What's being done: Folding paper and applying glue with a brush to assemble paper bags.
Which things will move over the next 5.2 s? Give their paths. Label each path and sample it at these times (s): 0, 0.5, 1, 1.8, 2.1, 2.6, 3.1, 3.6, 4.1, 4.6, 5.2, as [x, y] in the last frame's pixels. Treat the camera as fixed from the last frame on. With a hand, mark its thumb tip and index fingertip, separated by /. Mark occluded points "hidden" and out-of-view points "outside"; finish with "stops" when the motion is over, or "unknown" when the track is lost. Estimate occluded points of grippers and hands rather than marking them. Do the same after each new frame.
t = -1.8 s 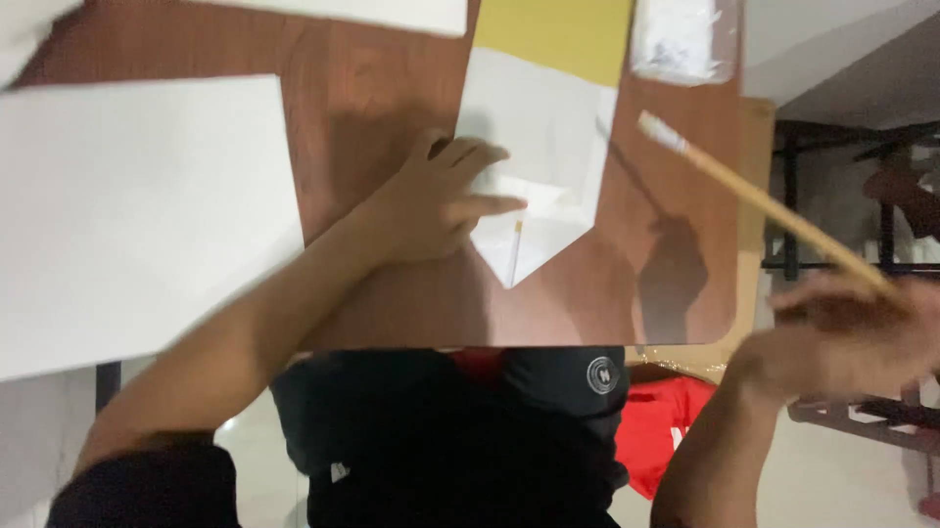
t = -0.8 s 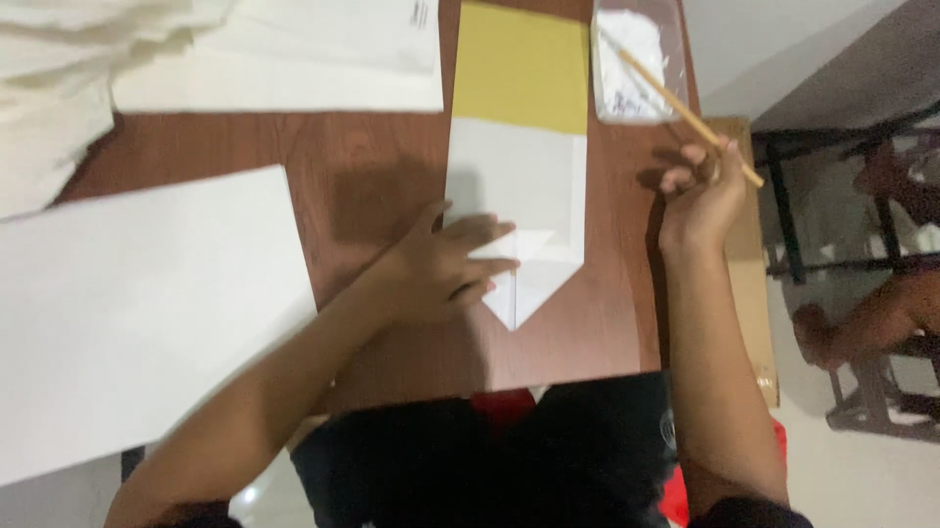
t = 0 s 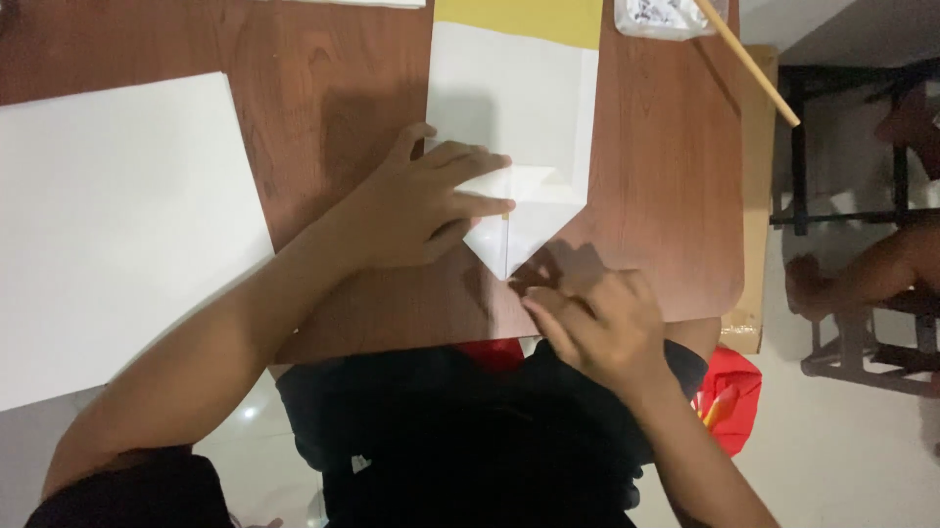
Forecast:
yellow cardboard template: [519, 19] [519, 19] [519, 19] [503, 10] outside [518, 15] stops
left hand: [469, 219]/[504, 212] [467, 214]/[505, 209] [462, 225]/[496, 217] [467, 237]/[491, 224] [491, 290]/[479, 264] [499, 288]/[485, 262] [494, 272]/[484, 258] [492, 264]/[483, 254] [504, 252]/[493, 241] [504, 235]/[495, 231] [499, 225]/[498, 219]
right hand: [531, 296]/[550, 308] [510, 277]/[512, 283] [521, 279]/[530, 268] [531, 280]/[541, 262] [532, 295]/[543, 282] [535, 274]/[540, 262] [539, 259]/[536, 259] [540, 245]/[537, 240] [534, 235]/[536, 234] [535, 223]/[540, 228] [532, 215]/[539, 221]

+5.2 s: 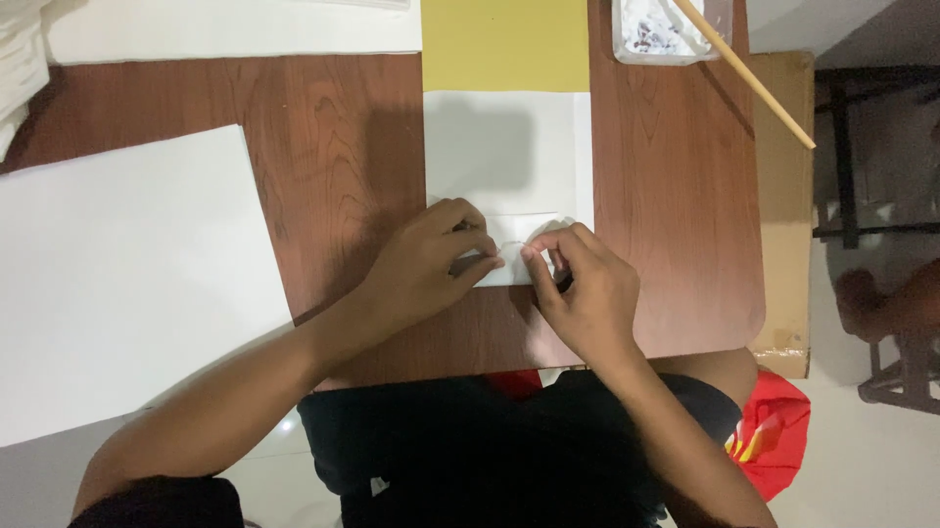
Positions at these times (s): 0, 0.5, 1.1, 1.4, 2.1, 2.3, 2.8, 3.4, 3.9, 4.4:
white paper bag: [508, 186] [508, 187] [509, 189] [509, 190] [510, 190] [508, 189] [507, 188] [504, 191] [508, 196] [542, 287]
yellow cardboard template: [505, 53] [505, 53] [505, 53] [505, 53] [505, 53] [505, 53] [505, 53] [505, 53] [501, 38] [539, 146]
left hand: [493, 260]/[492, 253] [500, 252]/[501, 203] [503, 242]/[509, 208] [504, 240]/[511, 210] [488, 291]/[498, 265] [488, 291]/[497, 262] [486, 285]/[497, 263] [486, 285]/[521, 249] [495, 309]/[497, 291] [507, 382]/[545, 371]
right hand: [525, 249]/[532, 255] [524, 248]/[555, 243] [542, 266]/[557, 237] [547, 271]/[580, 210] [564, 284]/[571, 213] [557, 279]/[561, 213] [539, 273]/[556, 212] [542, 272]/[557, 251] [538, 319]/[550, 295] [543, 368]/[532, 416]

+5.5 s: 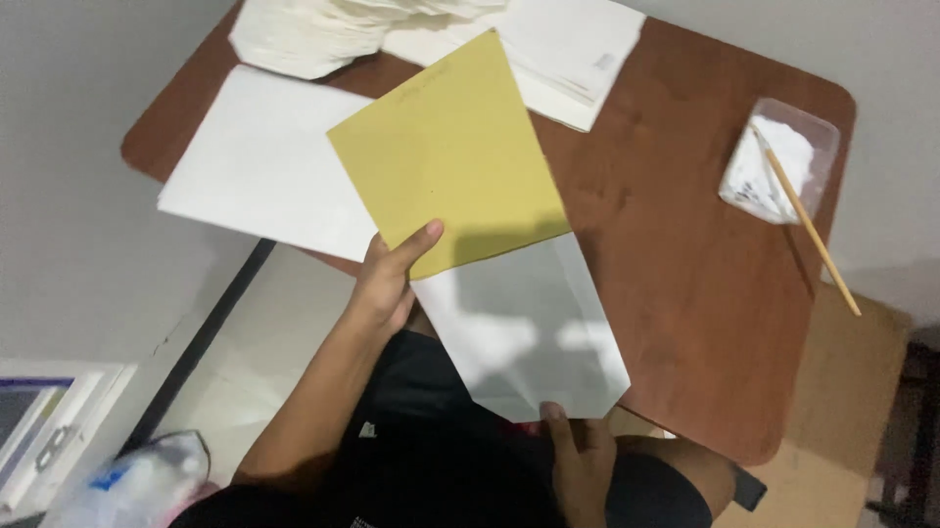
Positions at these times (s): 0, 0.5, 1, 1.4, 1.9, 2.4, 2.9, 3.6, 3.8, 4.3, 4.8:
white paper bag: [523, 329] [649, 367] [835, 424] [591, 302] [534, 272] [475, 8] outside outside stops
yellow cardboard template: [467, 191] [459, 166] [554, 217] [529, 194] [529, 194] [548, 221] [561, 210] [554, 214] [564, 226] [631, 222] [835, 242]
white paper sheet: [279, 161] [279, 161] [279, 161] [279, 161] [279, 161] [279, 161] [279, 161] [279, 161] [323, 180] [333, 163] [540, 238]
left hand: [439, 223]/[435, 191] [407, 116]/[404, 108] [559, 191]/[512, 127] [510, 405]/[498, 391] [454, 341]/[451, 357] [443, 83]/[425, 108] outside [368, 283]/[378, 253] [361, 257]/[373, 247] [367, 230]/[384, 219] [585, 402]/[608, 352]

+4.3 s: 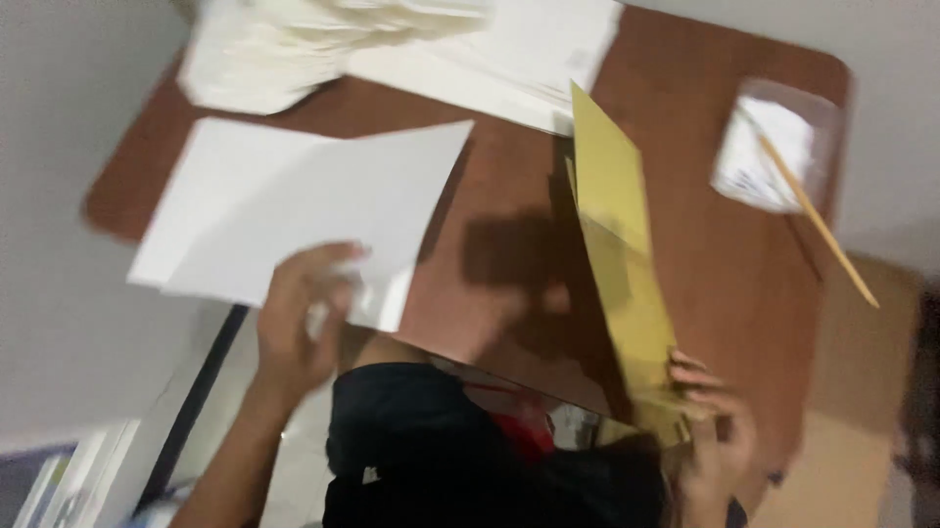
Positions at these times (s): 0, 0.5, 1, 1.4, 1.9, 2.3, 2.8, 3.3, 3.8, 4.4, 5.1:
yellow cardboard template: [624, 257] [834, 281] [693, 259] [629, 230] [633, 218] [630, 217] [624, 214] [617, 218] [617, 218] [618, 219] [630, 219]
white paper sheet: [301, 213] [546, 259] [561, 280] [527, 268] [531, 268] [532, 268] [526, 269] [519, 270] [519, 270] [518, 271] [527, 269]
left hand: [342, 296]/[360, 277] [598, 431]/[615, 374] [524, 316]/[517, 251] [501, 307]/[489, 244] [498, 308]/[490, 236] [498, 308]/[489, 235] [494, 309]/[483, 235] [492, 309]/[477, 237] [445, 310]/[429, 298] [413, 333]/[429, 364] [430, 334]/[422, 359]
right hand: [696, 402]/[686, 401] [868, 522]/[889, 503] [721, 422]/[720, 414] [611, 352]/[614, 344] [609, 356]/[618, 332] [605, 365]/[617, 329] [613, 366]/[615, 322] [612, 364]/[615, 322] [616, 369]/[618, 325] [615, 368]/[619, 321] [613, 368]/[627, 332]

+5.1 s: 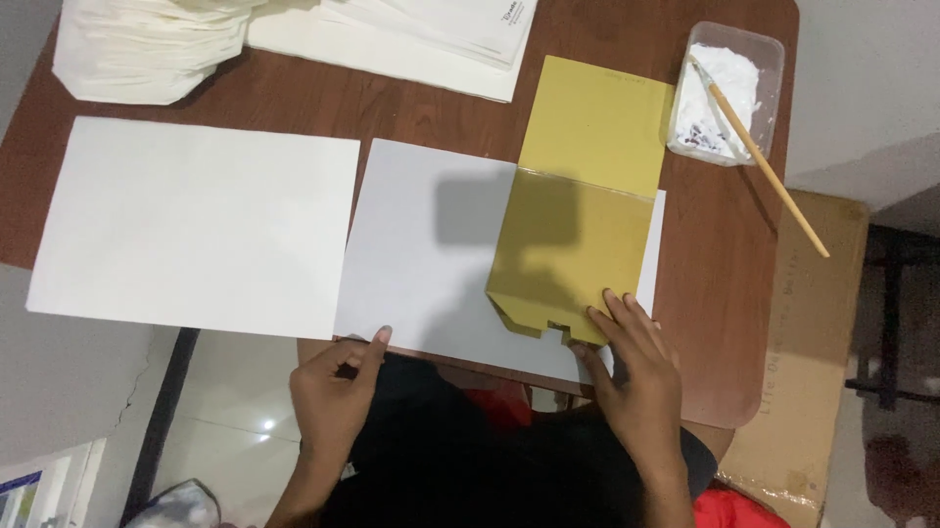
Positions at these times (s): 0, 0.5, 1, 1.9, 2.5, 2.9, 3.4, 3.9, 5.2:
yellow cardboard template: [583, 198] [565, 207] [565, 202] [595, 150] [581, 152] stops
white paper sheet: [482, 257] [465, 263] [459, 266] [566, 293] [557, 297] [556, 296] [563, 298] [564, 297] [557, 303]
left hand: [384, 338]/[379, 363] [380, 335]/[317, 299] [374, 331]/[360, 304] [569, 405]/[583, 379] [508, 191]/[520, 154] [514, 208]/[519, 154] [510, 210]/[519, 155] [508, 203]/[519, 155] [522, 206]/[523, 151]
right hand: [575, 353]/[587, 315] [563, 362]/[568, 329] [568, 357]/[573, 325] [645, 361]/[631, 316] [532, 408]/[540, 377] [551, 394]/[544, 379] [578, 402]/[559, 394] [582, 398]/[591, 378] [616, 402]/[613, 380]

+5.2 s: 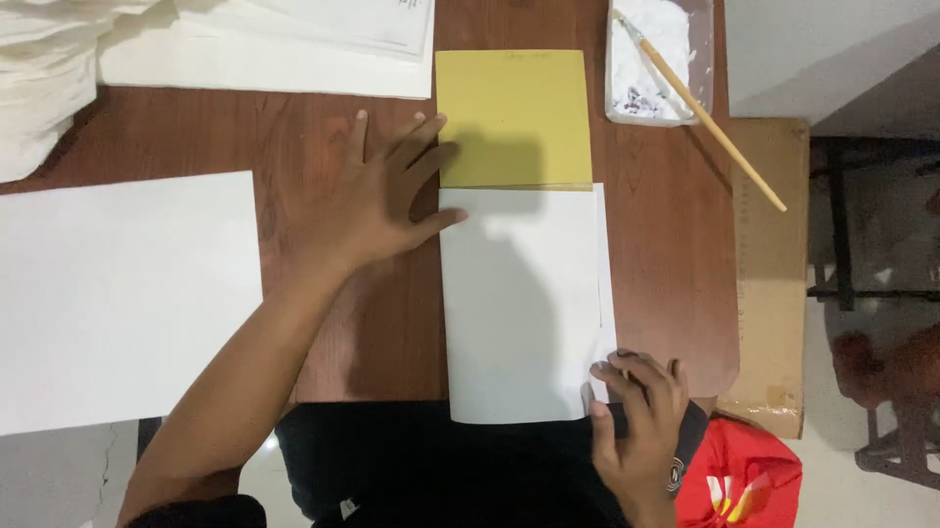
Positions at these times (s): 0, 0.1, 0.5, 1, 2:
yellow cardboard template: [515, 135] [515, 130] [519, 133] [541, 148] [541, 148]
white paper sheet: [524, 302] [527, 300] [530, 300] [546, 315] [416, 302]
left hand: [465, 212]/[454, 148] [469, 219]/[456, 148] [476, 227]/[463, 149] [507, 230]/[459, 172] [319, 372]/[321, 360]
right hand: [602, 399]/[595, 374] [603, 416]/[593, 401] [584, 420]/[571, 445] [545, 407]/[552, 421] [567, 384]/[573, 362]

